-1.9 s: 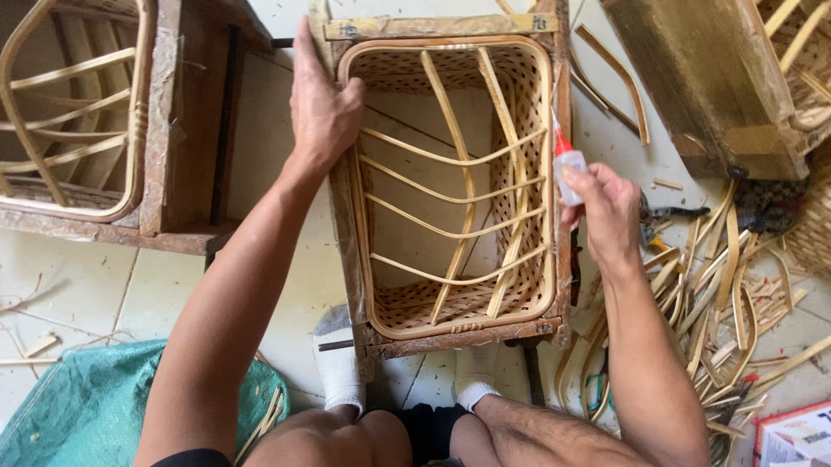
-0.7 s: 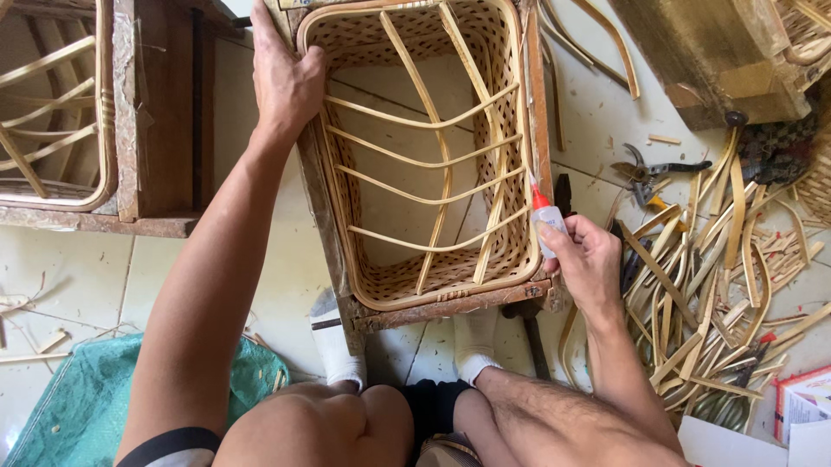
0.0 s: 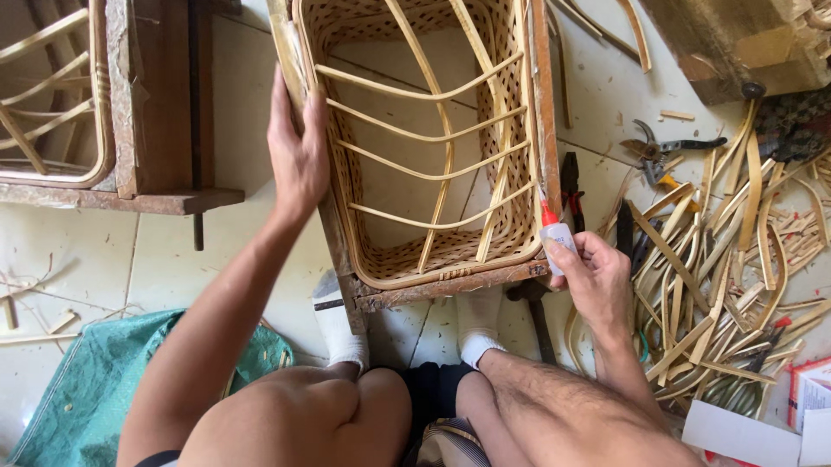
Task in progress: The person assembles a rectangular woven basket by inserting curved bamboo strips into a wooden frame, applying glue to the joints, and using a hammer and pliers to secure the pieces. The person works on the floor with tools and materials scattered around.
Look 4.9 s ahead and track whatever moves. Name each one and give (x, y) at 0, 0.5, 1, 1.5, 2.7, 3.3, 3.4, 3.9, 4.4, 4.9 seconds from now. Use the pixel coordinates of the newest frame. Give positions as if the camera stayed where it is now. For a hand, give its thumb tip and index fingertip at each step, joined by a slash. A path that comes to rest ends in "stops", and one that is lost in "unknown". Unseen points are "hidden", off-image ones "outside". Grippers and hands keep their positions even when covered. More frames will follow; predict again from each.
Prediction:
glue bottle with red nozzle: (557, 241) (565, 279) (564, 292) (584, 283) (545, 263) (528, 261) (529, 263) (501, 262) (472, 268) (468, 276)
wooden frame with woven basket: (423, 130) (432, 141) (435, 142) (457, 139) (457, 137) (465, 140) (462, 139) (460, 139) (456, 137) (463, 136)
left hand: (313, 98)/(276, 65) (320, 132)/(296, 99) (334, 130)/(298, 97) (359, 110)/(302, 57) (376, 270)/(343, 206) (380, 273)/(347, 206) (379, 272)/(348, 206) (378, 272)/(348, 208) (378, 276)/(349, 212) (377, 281)/(355, 212)
right hand: (557, 248)/(556, 255) (562, 288)/(562, 291) (562, 297)/(562, 301) (584, 303)/(595, 269) (568, 281)/(559, 244) (552, 282)/(539, 246) (550, 288)/(536, 248) (524, 282)/(509, 248) (496, 289)/(480, 252) (488, 298)/(476, 264)

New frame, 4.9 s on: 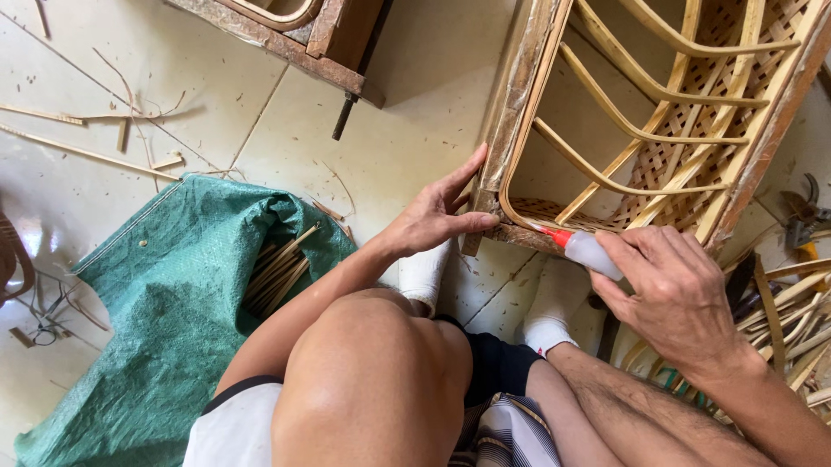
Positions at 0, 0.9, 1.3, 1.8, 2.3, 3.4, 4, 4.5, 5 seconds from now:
glue bottle with red nozzle: (586, 250) (551, 119) (540, 109) (570, 32) (561, 11) outside outside outside outside
wooden frame with woven basket: (656, 99) (653, 93) (653, 85) (655, 75) (655, 71) (652, 61) (651, 63) (649, 56) (638, 61)
left hand: (488, 223)/(485, 146) (479, 198)/(472, 152) (478, 194)/(471, 150) (478, 191)/(471, 149) (476, 194)/(470, 150) (475, 186)/(470, 142) (475, 182)/(470, 141) (472, 179)/(467, 137) (472, 179)/(468, 134)
right hand: (598, 279)/(603, 240) (582, 110)/(555, 96) (557, 86)/(544, 71) outside outside outside outside outside outside

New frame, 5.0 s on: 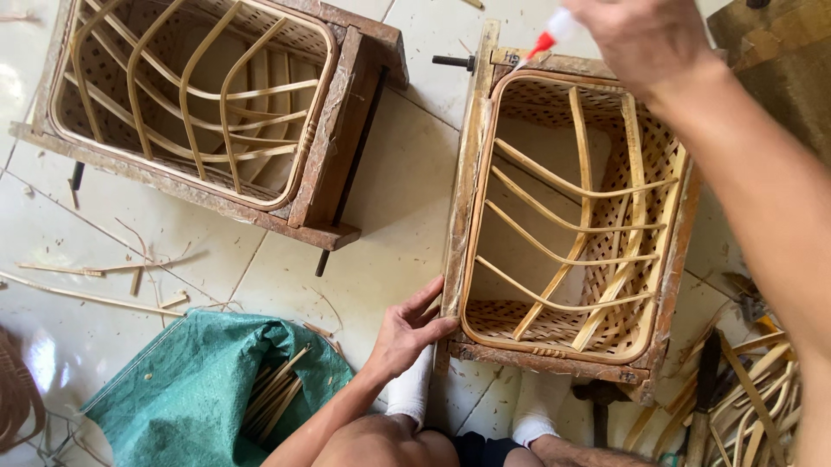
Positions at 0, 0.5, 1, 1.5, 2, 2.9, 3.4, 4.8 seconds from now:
glue bottle with red nozzle: (560, 27) (611, 82) (624, 80) (665, 83) (729, 88) (722, 197) (719, 218) (673, 385)
right hand: outside/(593, 5) (616, 99)/(630, 78) (640, 91)/(649, 74) (682, 94)/(688, 80) (742, 100)/(756, 84) (729, 201)/(710, 198) (729, 223)/(710, 221) (676, 392)/(664, 387)

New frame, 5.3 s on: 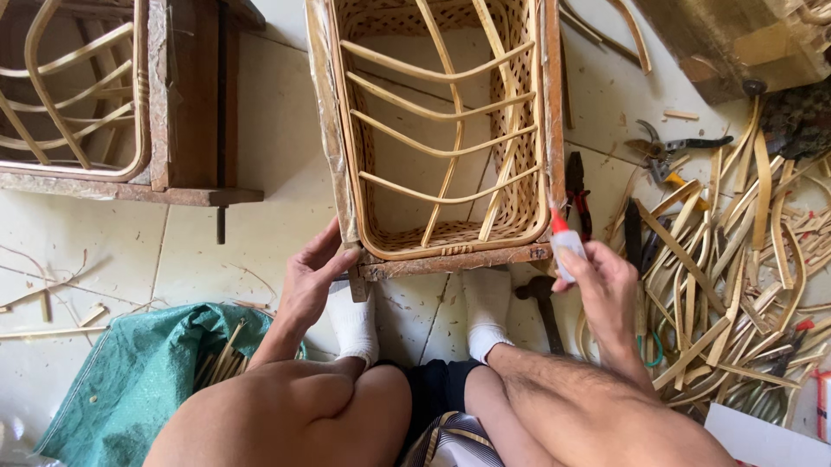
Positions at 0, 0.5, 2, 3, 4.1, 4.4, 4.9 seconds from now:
glue bottle with red nozzle: (567, 249) (578, 267) (533, 249) (486, 255) (451, 191) (374, 160) (363, 130)
left hand: (353, 254)/(344, 215) (376, 269)/(355, 215) (370, 265)/(349, 208) (366, 268)/(350, 212) (345, 250)/(347, 216) (348, 246)/(344, 214) (349, 243)/(344, 213)
right hand: (570, 255)/(567, 255) (578, 286)/(592, 249) (553, 268)/(544, 234) (504, 278)/(493, 240) (472, 200)/(457, 170) (383, 141)/(363, 136) (366, 110)/(349, 104)

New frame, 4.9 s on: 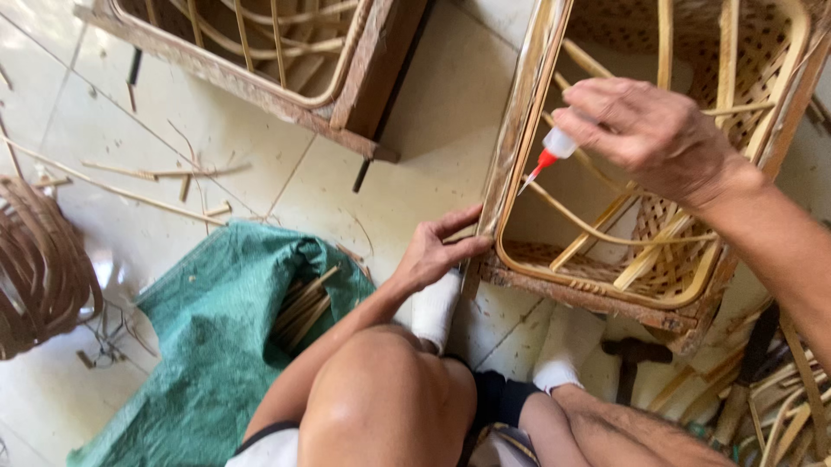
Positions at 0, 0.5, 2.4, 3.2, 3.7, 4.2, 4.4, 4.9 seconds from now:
glue bottle with red nozzle: (560, 143) (562, 90) outside hidden hidden outside stops
wooden frame with woven basket: (649, 143) (658, 125) (629, 171) (735, 247) (753, 138) (665, 135) (687, 132) (687, 132)
left hand: (484, 242)/(483, 207) (482, 235)/(482, 200) (496, 10)/(502, 49) outside outside/(803, 51) (499, 250)/(494, 234) (479, 274)/(477, 251) (588, 269)/(610, 214)
right hand: (572, 123)/(559, 112) (580, 67)/(562, 59) (799, 179)/outside (693, 82)/(686, 73) (625, 133)/(623, 125) (609, 298)/(610, 294) (637, 324)/(646, 315) (698, 351)/(711, 339)

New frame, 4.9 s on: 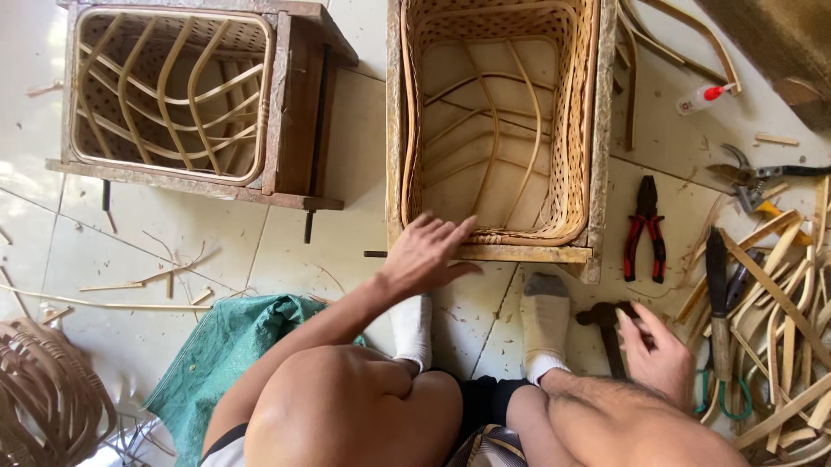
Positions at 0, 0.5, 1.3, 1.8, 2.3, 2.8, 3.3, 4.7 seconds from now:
wooden frame with woven basket: (499, 123) (494, 122) (521, 148) (518, 155) (492, 173) (509, 175) (496, 169) (524, 164)
dark-bladed knife with wooden handle: (719, 311) (719, 311) (719, 311) (719, 311) (719, 311) (733, 325) (764, 366) (729, 331)
left hand: (476, 267)/(472, 213) (477, 270)/(468, 220) (451, 32)/outside (465, 84)/(449, 41) (447, 321)/(462, 281) (513, 318)/(523, 259) (523, 313)/(524, 263) (543, 297)/(555, 250)
right hand: (623, 319)/(634, 304) (482, 100)/(486, 82) (471, 100)/(467, 64) (481, 98)/(478, 55) (769, 310)/(771, 293) (715, 327)/(737, 307) (749, 358)/(763, 339) (708, 331)/(667, 280)

